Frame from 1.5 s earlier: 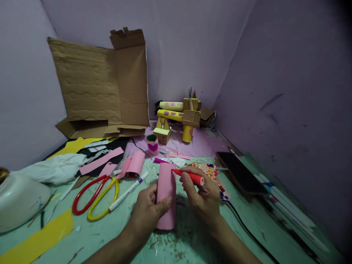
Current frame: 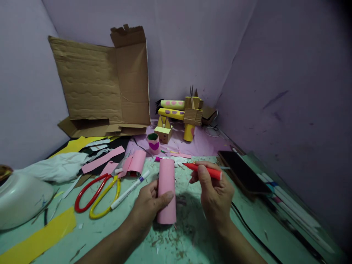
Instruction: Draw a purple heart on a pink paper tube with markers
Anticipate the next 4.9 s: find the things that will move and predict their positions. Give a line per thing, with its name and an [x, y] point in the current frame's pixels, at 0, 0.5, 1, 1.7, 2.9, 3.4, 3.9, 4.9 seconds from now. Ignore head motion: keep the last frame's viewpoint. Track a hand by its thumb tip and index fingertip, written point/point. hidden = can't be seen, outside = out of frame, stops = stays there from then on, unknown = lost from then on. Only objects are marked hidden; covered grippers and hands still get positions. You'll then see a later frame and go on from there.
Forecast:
pink paper tube: [167, 191] [165, 191] [165, 191] [166, 191] [163, 177] [163, 177] hidden [165, 177]
red marker: [203, 171] [185, 181] [182, 182] [185, 179] [197, 177] [182, 181] [177, 187] [189, 168]
left hand: [176, 192]/[173, 183] [178, 201]/[174, 186] [179, 200]/[173, 187] [176, 202]/[171, 188] [175, 192]/[170, 190] [178, 193]/[172, 187] unknown
right hand: [200, 166]/[195, 165] [182, 177]/[176, 180] [178, 179]/[173, 179] [181, 176]/[177, 178] [199, 168]/[188, 168] [180, 178]/[176, 180] [176, 183]/[171, 187] [174, 175]/[181, 161]

